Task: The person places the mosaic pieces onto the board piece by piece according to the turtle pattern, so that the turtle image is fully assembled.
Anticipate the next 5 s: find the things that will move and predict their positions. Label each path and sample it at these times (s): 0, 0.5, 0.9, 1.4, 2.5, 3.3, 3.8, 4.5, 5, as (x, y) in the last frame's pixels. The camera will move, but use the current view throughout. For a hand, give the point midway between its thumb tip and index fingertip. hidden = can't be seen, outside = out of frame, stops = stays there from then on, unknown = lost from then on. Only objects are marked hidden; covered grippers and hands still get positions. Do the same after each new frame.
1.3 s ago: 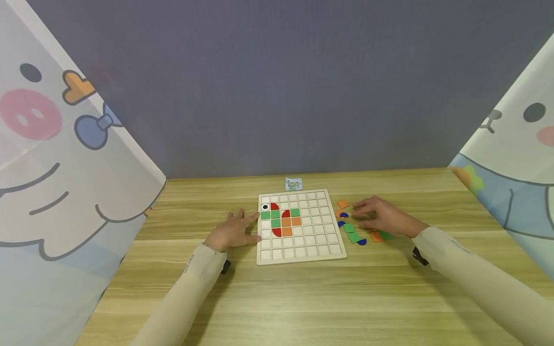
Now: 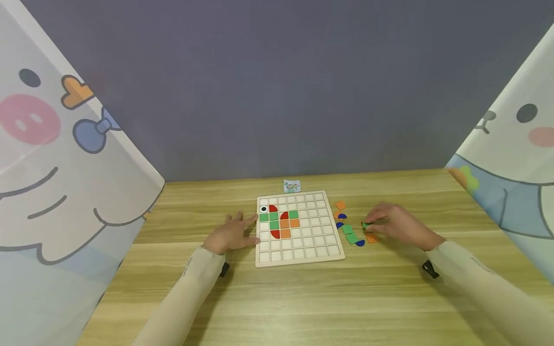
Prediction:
green square tile: (365, 226) (320, 230) (300, 233) (297, 231) stops
orange square tile: (341, 205) (341, 205) (341, 205) (341, 205) (341, 205) (340, 206) (342, 206) (320, 208) (304, 213)
right hand: (369, 232) (321, 238) (297, 241) (294, 241) (349, 215) (350, 211) (345, 211) (321, 212) (303, 218)

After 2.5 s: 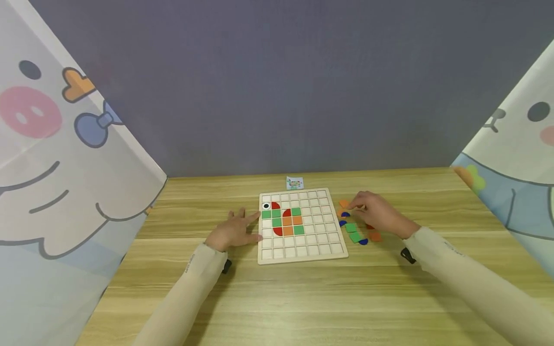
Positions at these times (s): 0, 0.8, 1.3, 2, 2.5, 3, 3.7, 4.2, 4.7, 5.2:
orange square tile: (344, 204) (343, 204) (345, 205) (323, 207) (307, 211) stops
green square tile: (351, 228) (351, 228) (351, 228) (351, 228) (351, 228) (351, 228) (351, 228) (351, 228) (355, 222) (338, 223)
right hand: (353, 214) (354, 210) (349, 210) (324, 211) (306, 216) (310, 213) (358, 232) (359, 230) (361, 229) (344, 229)

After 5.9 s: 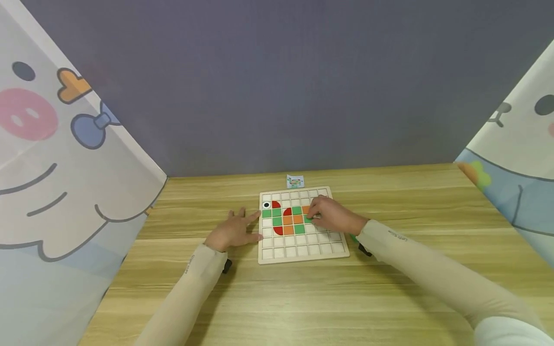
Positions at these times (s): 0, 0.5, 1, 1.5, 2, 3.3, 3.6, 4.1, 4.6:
orange square tile: hidden hidden hidden (376, 235) (376, 237) (312, 229) stops
right hand: (310, 225) (311, 223) (339, 219) (378, 242) (379, 243) (311, 237) (312, 238) (316, 234) (350, 215)

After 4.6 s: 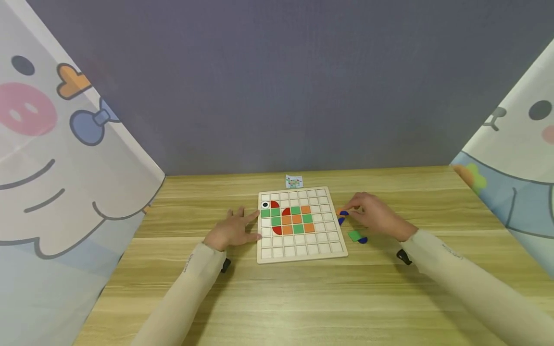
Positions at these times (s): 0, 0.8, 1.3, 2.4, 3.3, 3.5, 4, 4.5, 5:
red quarter-circle tile: hidden hidden (368, 223) (339, 209) (315, 208) stops
right hand: (348, 215) (350, 216) (369, 224) (339, 218) (314, 214) (315, 213) (330, 209) (344, 217) (344, 214)

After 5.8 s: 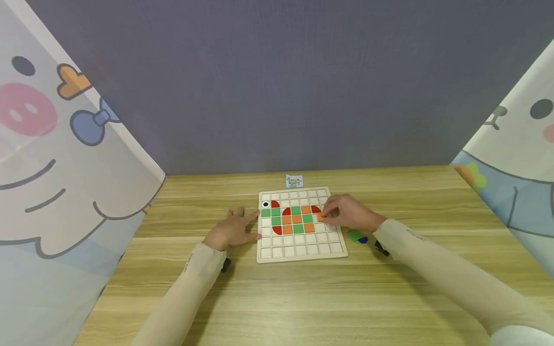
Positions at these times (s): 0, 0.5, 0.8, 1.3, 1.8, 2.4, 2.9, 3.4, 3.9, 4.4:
green square tile: (355, 235) (355, 235) (355, 235) (354, 235) (354, 236) (354, 236) (355, 233) (339, 231) (322, 228) (319, 227)
right hand: (324, 224) (319, 226) (330, 225) (359, 243) (357, 245) (356, 241) (356, 240) (344, 240) (325, 234) (321, 235)

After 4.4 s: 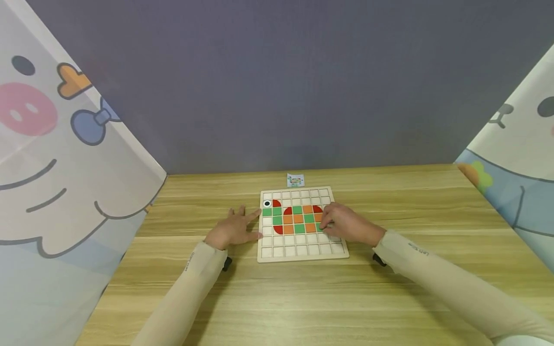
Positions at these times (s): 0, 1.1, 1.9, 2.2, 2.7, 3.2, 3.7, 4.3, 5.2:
blue semicircle tile: hidden (359, 219) (338, 220) (306, 232) (290, 240) stops
blue semicircle tile: (343, 219) (343, 219) (343, 219) (343, 219) (343, 219) (343, 219) (343, 219) (343, 219) (355, 223)
right hand: (323, 235) (364, 223) (340, 227) (307, 240) (291, 246) (289, 245) (313, 228) (357, 223) (359, 228)

